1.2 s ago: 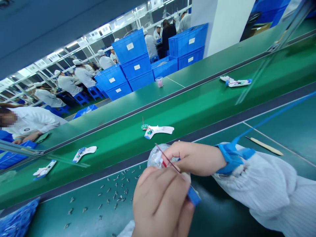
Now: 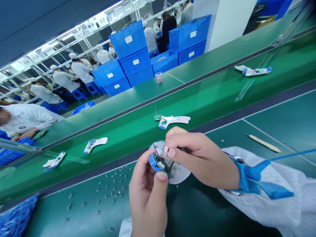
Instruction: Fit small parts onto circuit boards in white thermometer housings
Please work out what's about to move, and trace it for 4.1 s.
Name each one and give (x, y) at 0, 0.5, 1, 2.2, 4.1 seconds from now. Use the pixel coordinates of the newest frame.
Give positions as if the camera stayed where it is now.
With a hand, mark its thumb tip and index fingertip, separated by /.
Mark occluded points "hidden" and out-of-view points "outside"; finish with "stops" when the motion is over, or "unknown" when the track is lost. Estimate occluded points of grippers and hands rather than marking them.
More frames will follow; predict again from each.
white thermometer housing with circuit board: (168, 166) (177, 168) (183, 168) (182, 161) (197, 113)
left hand: (164, 166)/(157, 148) (171, 177)/(164, 153) (175, 179)/(171, 154) (176, 176)/(167, 153) (171, 164)/(168, 148)
right hand: (166, 148)/(175, 165) (175, 159)/(183, 176) (180, 166)/(200, 179) (179, 164)/(192, 182) (201, 116)/(200, 116)

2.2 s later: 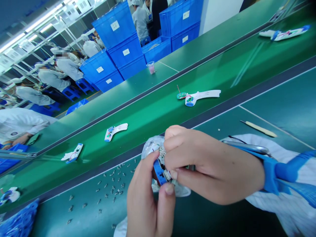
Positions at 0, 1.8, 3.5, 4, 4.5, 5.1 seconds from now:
white thermometer housing with circuit board: hidden (191, 104) (268, 36) stops
white thermometer housing with circuit board: (115, 130) (115, 130) (115, 130) (154, 113) (184, 201) (166, 160)
left hand: (169, 176)/(160, 152) (166, 162)/(162, 144) unknown
right hand: (172, 164)/(186, 180) (196, 106)/(195, 106) (173, 93)/(173, 88) (166, 112)/(167, 109) (197, 152)/(175, 155) (167, 124)/(159, 121)

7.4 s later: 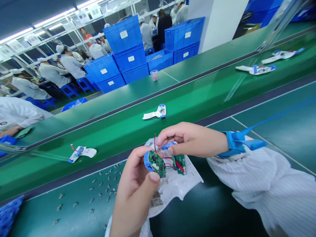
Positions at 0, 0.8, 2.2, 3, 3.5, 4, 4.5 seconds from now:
white thermometer housing with circuit board: (173, 174) (179, 176) (167, 170) (167, 159) (164, 160) (161, 161) (165, 166)
white thermometer housing with circuit board: (157, 113) (157, 113) (157, 113) (157, 113) (210, 87) (194, 94) (211, 156)
left hand: (157, 163)/(157, 150) (156, 157)/(163, 150) (156, 168)/(156, 154) (154, 156)/(161, 153) unknown
right hand: (166, 152)/(158, 148) (167, 147)/(160, 151) (161, 141)/(152, 143) (163, 136)/(151, 126) (180, 101)/(181, 96) (187, 102)/(187, 100) (215, 153)/(198, 156)

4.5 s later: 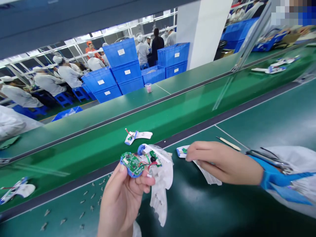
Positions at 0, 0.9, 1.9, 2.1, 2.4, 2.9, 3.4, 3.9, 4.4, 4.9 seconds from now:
white thermometer housing with circuit board: (156, 169) (150, 173) (162, 170) (163, 171) (165, 172) (162, 173) (157, 166) (156, 164) (156, 160) (151, 171)
white thermometer housing with circuit board: (197, 161) (193, 147) stops
left hand: (129, 166)/(138, 161) (135, 163)/(144, 159) (140, 165)/(144, 165) (139, 163)/(145, 160) (138, 165)/(147, 160) (145, 167)/(153, 163) (160, 174)/(162, 170) (162, 173)/(163, 171) (161, 174)/(161, 172) (163, 182)/(146, 163)
right hand: (201, 158)/(187, 162) (157, 160)/(160, 168) (170, 180)/(167, 187) (170, 174)/(170, 182) (167, 171)/(170, 183) (163, 167)/(172, 177) (163, 161)/(167, 175) (163, 161)/(167, 175) (163, 161)/(164, 174) (163, 170)/(168, 187)

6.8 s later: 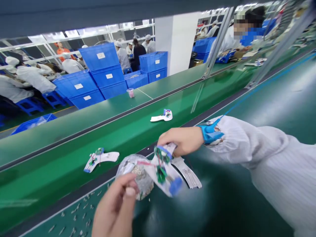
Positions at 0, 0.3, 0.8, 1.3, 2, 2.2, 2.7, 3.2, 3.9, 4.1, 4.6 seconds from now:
white thermometer housing with circuit board: (162, 171) outside (158, 227) (140, 193) (139, 198) (130, 199) (126, 201) (129, 194) (130, 208) (130, 211) (129, 212)
left hand: (132, 181)/(136, 177) (144, 191)/(158, 202) outside/(152, 220) (148, 194)/(136, 177) (125, 186)/(122, 172) (122, 178)/(124, 169) (117, 177)/(125, 168) (122, 177)/(114, 168) (142, 196)/(129, 177) (143, 199)/(130, 179) (143, 203)/(131, 180)
right hand: (174, 155)/(162, 154) (177, 202)/(170, 213) (200, 218)/(196, 221) (153, 177)/(150, 182) (138, 163)/(137, 170) (139, 173)/(128, 177) (137, 205)/(130, 216) (144, 167)/(141, 183) (143, 183)/(156, 201) (144, 182)/(158, 200) (143, 185)/(159, 204)

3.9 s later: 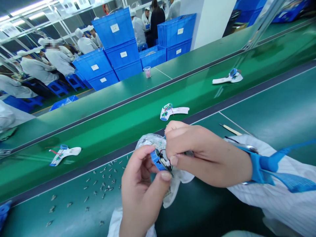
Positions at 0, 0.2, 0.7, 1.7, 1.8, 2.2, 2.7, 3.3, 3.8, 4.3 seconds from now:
white thermometer housing with circuit board: (170, 168) (171, 170) (171, 171) (168, 171) (170, 172) (171, 172) (168, 167) (174, 133) (201, 81) (201, 81)
white thermometer housing with circuit board: (173, 111) (173, 111) (173, 111) (173, 111) (173, 111) (173, 111) (173, 111) (173, 111) (225, 81) (202, 117)
left hand: (169, 164)/(155, 146) (170, 167)/(156, 148) (170, 170)/(158, 149) (177, 176)/(161, 146) (178, 176)/(160, 148) (176, 177)/(166, 152) (175, 173)/(165, 151) (166, 160)/(148, 136) unknown
right hand: (171, 153)/(186, 170) (172, 152)/(188, 169) (172, 155)/(189, 173) (172, 160)/(191, 177) (173, 162)/(193, 179) (176, 161)/(196, 179) (175, 160)/(190, 177) (166, 121)/(170, 128) (211, 82)/(209, 79) (198, 110)/(193, 111)

